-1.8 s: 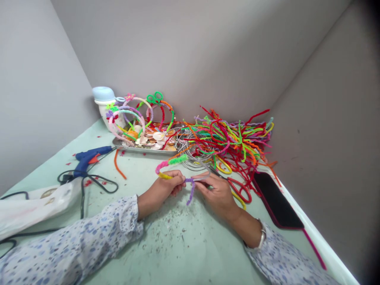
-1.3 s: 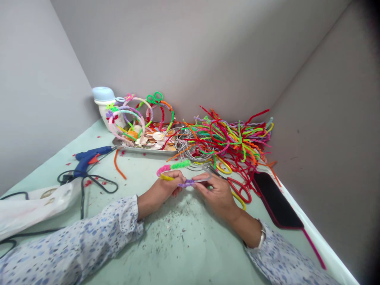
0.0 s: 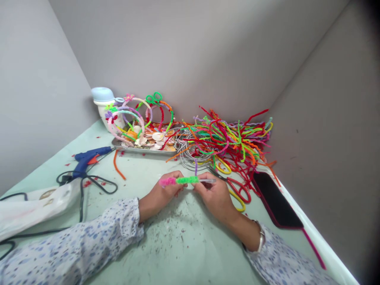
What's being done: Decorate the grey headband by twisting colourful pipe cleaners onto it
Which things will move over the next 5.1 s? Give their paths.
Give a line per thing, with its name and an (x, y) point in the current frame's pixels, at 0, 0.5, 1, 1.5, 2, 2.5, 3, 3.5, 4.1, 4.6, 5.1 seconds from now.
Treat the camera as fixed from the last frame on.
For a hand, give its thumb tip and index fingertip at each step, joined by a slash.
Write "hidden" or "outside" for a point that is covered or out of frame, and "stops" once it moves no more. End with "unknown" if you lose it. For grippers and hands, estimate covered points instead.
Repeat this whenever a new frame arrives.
grey headband with pink, green and yellow wraps: (183, 180) (184, 180) (187, 183) (188, 184) (189, 184) (179, 167) (181, 169) (180, 169) (184, 172) stops
purple pipe cleaner: (196, 171) (195, 171) (196, 172) (196, 173) (195, 173) (191, 173) (192, 176) (193, 177) (190, 180) stops
right hand: (194, 182)/(195, 183) (193, 182)/(195, 183) (195, 182)/(197, 186) (197, 180)/(197, 185) (197, 180)/(197, 185) (194, 180)/(197, 175) (194, 182)/(194, 180) stops

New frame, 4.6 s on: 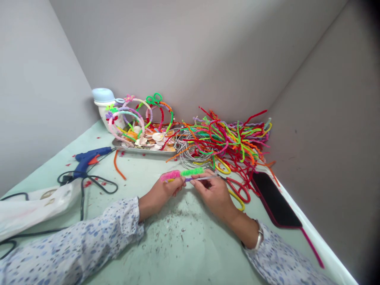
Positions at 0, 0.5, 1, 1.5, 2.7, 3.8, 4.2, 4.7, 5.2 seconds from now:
grey headband with pink, green and yellow wraps: (184, 173) (184, 174) (181, 172) (178, 169) (181, 171) (183, 183) stops
purple pipe cleaner: (189, 179) (189, 179) (190, 179) (190, 178) (189, 178) (191, 179) (196, 186) (196, 188) (196, 190)
right hand: (194, 180)/(191, 179) (194, 180)/(191, 179) (193, 180)/(192, 176) (195, 180)/(194, 177) (195, 178)/(193, 177) (199, 180)/(196, 180) (199, 178)/(198, 184) stops

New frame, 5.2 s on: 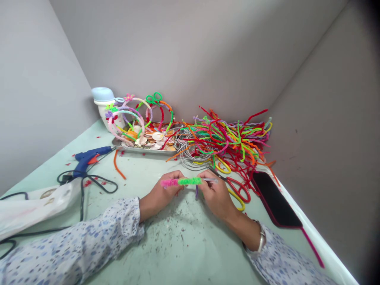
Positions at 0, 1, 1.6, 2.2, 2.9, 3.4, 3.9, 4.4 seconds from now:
grey headband with pink, green and yellow wraps: (185, 182) (187, 178) (187, 176) (185, 180) (184, 173) (189, 170) (186, 164) (184, 162)
right hand: (199, 178)/(199, 186) (200, 177)/(198, 186) (200, 177)/(201, 188) (201, 178)/(204, 189) (202, 175)/(204, 187) (198, 177)/(201, 190) (196, 180)/(195, 182) (195, 183)/(193, 178)

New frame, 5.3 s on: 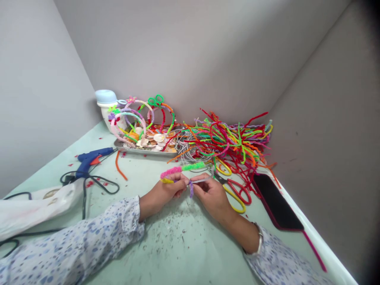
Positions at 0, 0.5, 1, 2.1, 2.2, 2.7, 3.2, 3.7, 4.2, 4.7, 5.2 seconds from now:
grey headband with pink, green and yellow wraps: (185, 169) (186, 174) (189, 181) (189, 177) (190, 179) (191, 179) (192, 178) (193, 180) (192, 181) (191, 180) (186, 169)
purple pipe cleaner: (191, 188) (190, 184) (192, 175) (191, 171) (191, 171) (191, 172) (191, 172) (192, 174) (192, 174) (191, 173) (190, 179)
right hand: (192, 184)/(191, 181) (191, 183)/(191, 182) (193, 183)/(193, 186) (193, 182)/(193, 187) (193, 183)/(194, 189) (194, 183)/(195, 190) (193, 183)/(194, 190) (195, 184)/(197, 192) (195, 185)/(196, 192) (194, 184)/(196, 190) (192, 185)/(190, 184)

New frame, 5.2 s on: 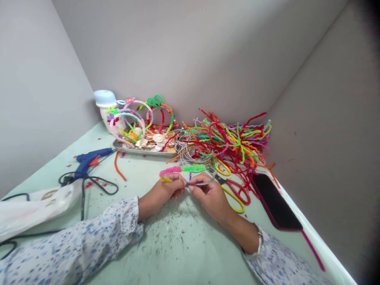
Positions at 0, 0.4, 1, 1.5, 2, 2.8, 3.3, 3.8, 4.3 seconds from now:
grey headband with pink, green and yellow wraps: (185, 169) (186, 170) (186, 172) (187, 173) (186, 176) (187, 181) (188, 180) (187, 178) (191, 176)
purple pipe cleaner: (189, 179) (190, 179) (188, 183) (187, 183) (187, 183) (188, 185) (188, 184) (188, 184) (192, 186)
left hand: (187, 183)/(185, 188) (186, 184)/(184, 188) (187, 181)/(184, 189) (188, 181)/(183, 191) (186, 180)/(179, 193) (185, 184)/(183, 191) (187, 184)/(181, 193) stops

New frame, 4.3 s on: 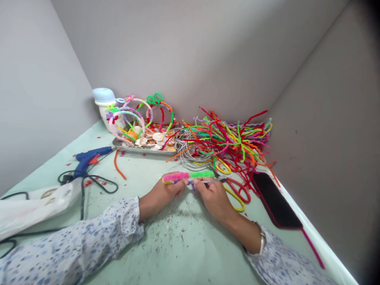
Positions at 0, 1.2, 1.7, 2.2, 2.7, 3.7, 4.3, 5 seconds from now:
grey headband with pink, green and yellow wraps: (191, 175) (191, 177) (192, 174) (193, 172) (190, 164) (187, 169) (186, 165) (187, 163)
left hand: (189, 180)/(180, 191) (187, 181)/(182, 190) (188, 180)/(181, 190) (187, 183)/(188, 189) (188, 183)/(191, 187) (188, 182)/(186, 187) stops

